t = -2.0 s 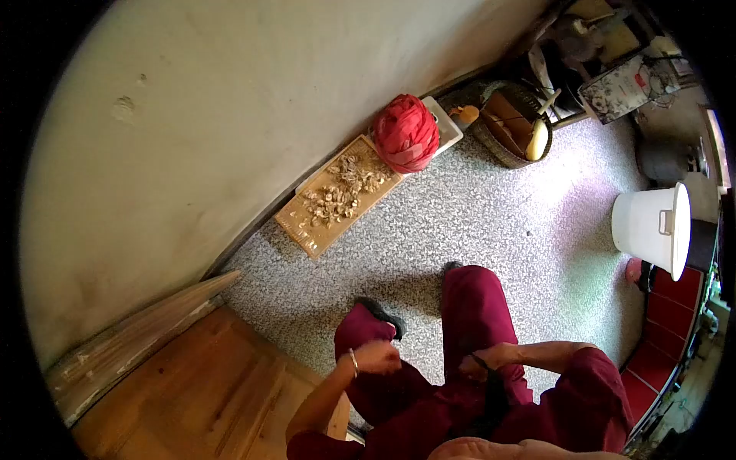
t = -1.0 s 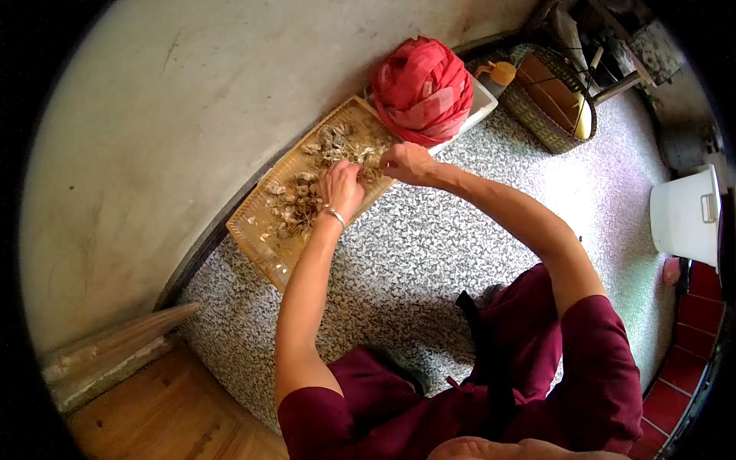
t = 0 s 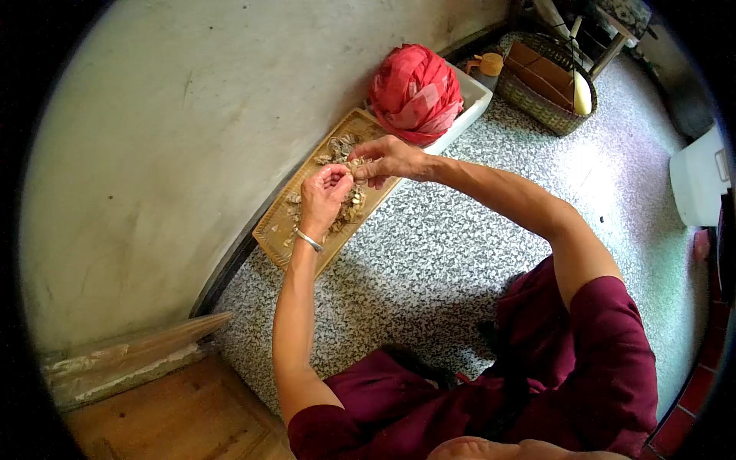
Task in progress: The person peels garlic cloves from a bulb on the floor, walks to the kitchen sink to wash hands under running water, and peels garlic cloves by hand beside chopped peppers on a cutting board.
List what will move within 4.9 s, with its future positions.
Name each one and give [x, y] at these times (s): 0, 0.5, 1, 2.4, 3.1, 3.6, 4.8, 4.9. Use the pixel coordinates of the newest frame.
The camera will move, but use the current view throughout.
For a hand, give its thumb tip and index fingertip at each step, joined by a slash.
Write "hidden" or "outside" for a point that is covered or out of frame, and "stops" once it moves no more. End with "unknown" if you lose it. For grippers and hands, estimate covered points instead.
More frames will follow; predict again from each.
garlic bulb: [357, 168] [354, 168] [356, 161] [365, 176] [360, 184] [360, 184] [360, 205] [360, 207]
left hand: [350, 177]/[349, 172] [327, 177]/[333, 170] [349, 172]/[356, 180] [340, 182]/[341, 182] [354, 188]/[349, 191] [355, 179]/[350, 197] [326, 179]/[342, 200] [333, 178]/[346, 200]
right hand: [357, 175]/[352, 164] [367, 165]/[356, 160] [359, 170]/[358, 158] [379, 187]/[362, 169] [359, 198]/[357, 184] [355, 200]/[349, 179] [358, 190]/[350, 163] [349, 196]/[343, 175]

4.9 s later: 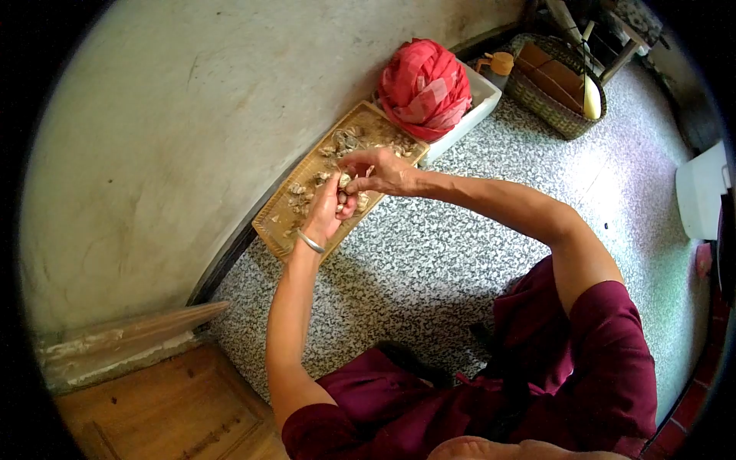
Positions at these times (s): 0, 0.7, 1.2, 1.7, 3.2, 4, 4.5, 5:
handful of garlic cloves: [344, 186] [352, 171] [348, 166] [351, 174] [351, 178] [348, 185] stops
left hand: [336, 170]/[348, 192] [348, 171]/[352, 160] [348, 174]/[343, 165] [349, 181]/[343, 181] [350, 179]/[351, 190] [343, 178]/[350, 190] [344, 176]/[353, 189] [339, 174]/[350, 192]
right hand: [351, 188]/[345, 166] [357, 161]/[359, 174] [355, 165]/[357, 176] [354, 176]/[346, 172] [355, 180]/[359, 182] [355, 186]/[352, 180] [353, 174]/[357, 183] [349, 170]/[354, 182]

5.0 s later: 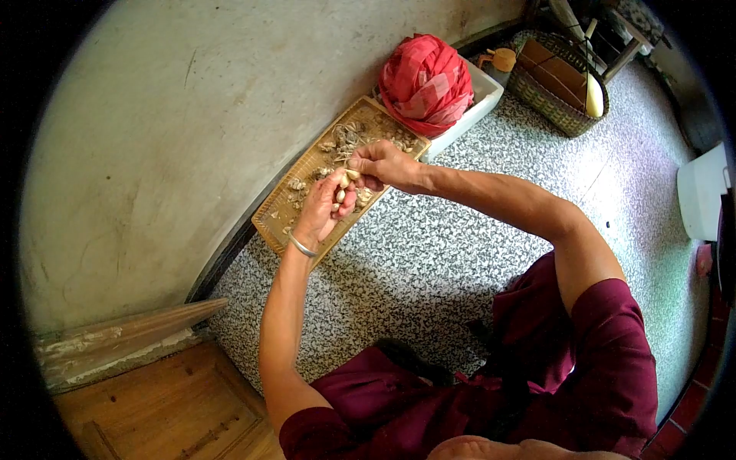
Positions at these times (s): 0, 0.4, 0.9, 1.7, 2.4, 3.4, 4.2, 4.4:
left hand: [339, 169]/[350, 187] [337, 167]/[349, 188] [330, 163]/[351, 175] [347, 173]/[352, 176] [344, 175]/[348, 170] [345, 174]/[344, 167] stops
right hand: [349, 165]/[355, 177] [347, 175]/[349, 179] [352, 158]/[351, 168] [356, 162]/[366, 163] [353, 155]/[358, 165] [350, 165]/[353, 170] stops

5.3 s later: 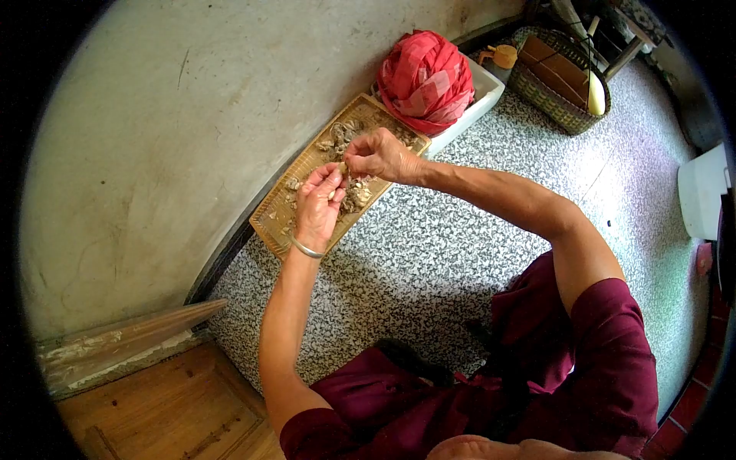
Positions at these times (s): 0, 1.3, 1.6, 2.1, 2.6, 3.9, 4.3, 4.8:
handful of garlic cloves: [342, 170] [341, 170] [339, 168] [337, 167] [338, 168] [334, 174] [324, 179] [317, 188]
left hand: [336, 172]/[337, 167] [339, 170]/[338, 166] [338, 170]/[336, 166] [332, 165]/[333, 162] [340, 169]/[336, 167] [329, 163]/[335, 164] [313, 165]/[324, 167] [312, 169]/[321, 170]
right hand: [347, 161]/[352, 168] [347, 170]/[346, 169] [345, 169]/[344, 171] [344, 161]/[342, 167] [346, 167]/[347, 174] [352, 157]/[356, 161] [368, 163]/[366, 159] [364, 195]/[358, 178]

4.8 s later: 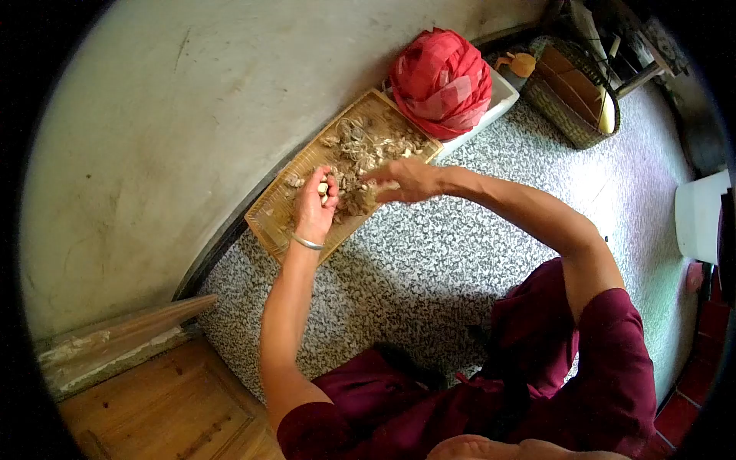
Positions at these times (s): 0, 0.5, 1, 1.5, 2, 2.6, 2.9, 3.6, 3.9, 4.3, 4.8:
handful of garlic cloves: [323, 190] [318, 183] [416, 214] [581, 429] hidden hidden hidden hidden hidden hidden hidden
left hand: [319, 169]/[328, 170] [306, 161]/[317, 168] [400, 183]/[417, 189] [571, 369]/[616, 405] unknown
right hand: [376, 202]/[368, 182] [496, 280]/[474, 264] [548, 285]/[538, 256] [653, 429]/[665, 400] unknown

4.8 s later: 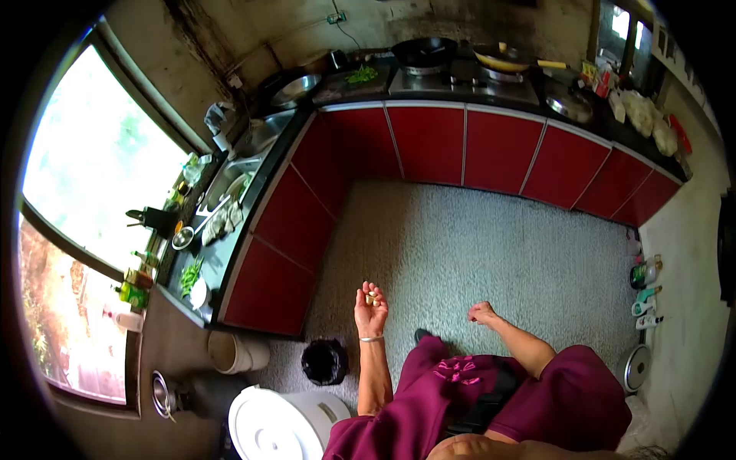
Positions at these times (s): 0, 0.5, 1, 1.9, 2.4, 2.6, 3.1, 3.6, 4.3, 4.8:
handful of garlic cloves: [373, 298] [340, 206] [301, 161] [229, 158] hidden hidden hidden hidden hidden hidden
left hand: [358, 289]/[364, 284] [330, 200]/[335, 194] [290, 159]/[295, 152] [221, 156]/[226, 155] [217, 155]/[222, 159] [219, 154]/[221, 158] [220, 154]/[221, 161] [221, 149]/[219, 155] [224, 147]/[221, 153] [235, 142]/[239, 144]
right hand: [469, 314]/[469, 316] [442, 242]/[442, 244] [378, 166]/[378, 168] [290, 124]/[289, 127] [286, 117]/[285, 119] [280, 120]/[280, 122] [275, 126]/[275, 128] [275, 125]/[276, 128] [276, 123]/[277, 126] [273, 120]/[273, 123]

